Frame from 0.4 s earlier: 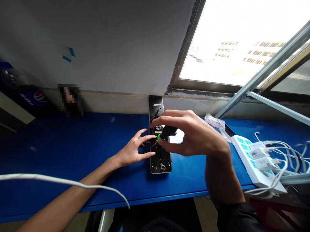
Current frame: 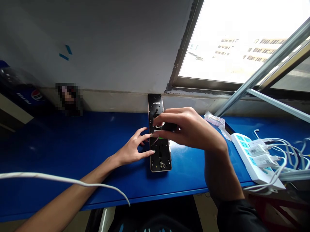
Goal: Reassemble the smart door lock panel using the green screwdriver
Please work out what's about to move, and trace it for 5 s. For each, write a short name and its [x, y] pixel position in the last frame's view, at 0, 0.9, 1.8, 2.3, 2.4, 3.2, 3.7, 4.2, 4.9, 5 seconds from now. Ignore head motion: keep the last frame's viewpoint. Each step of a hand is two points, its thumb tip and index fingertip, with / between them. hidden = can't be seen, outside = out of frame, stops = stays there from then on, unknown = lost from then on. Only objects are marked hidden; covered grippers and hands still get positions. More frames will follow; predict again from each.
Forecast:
green and black screwdriver: [163, 132] [164, 132] [164, 131] [165, 131] [164, 130] [204, 129] [219, 124] [216, 122] [181, 115] [180, 116]
left hand: [154, 153]/[155, 136] [154, 152]/[155, 136] [154, 152]/[155, 137] [154, 153]/[155, 136] [153, 153]/[155, 137] [175, 142]/[177, 142] [181, 140]/[183, 144] [178, 135]/[183, 134] [159, 142]/[164, 132] [159, 142]/[164, 132]
right hand: [155, 134]/[151, 126] [161, 134]/[149, 125] [161, 131]/[149, 122] [160, 131]/[152, 125] [164, 129]/[154, 124] [201, 129]/[189, 116] [219, 123]/[208, 112] [215, 123]/[204, 109] [182, 116]/[176, 108] [179, 116]/[173, 108]

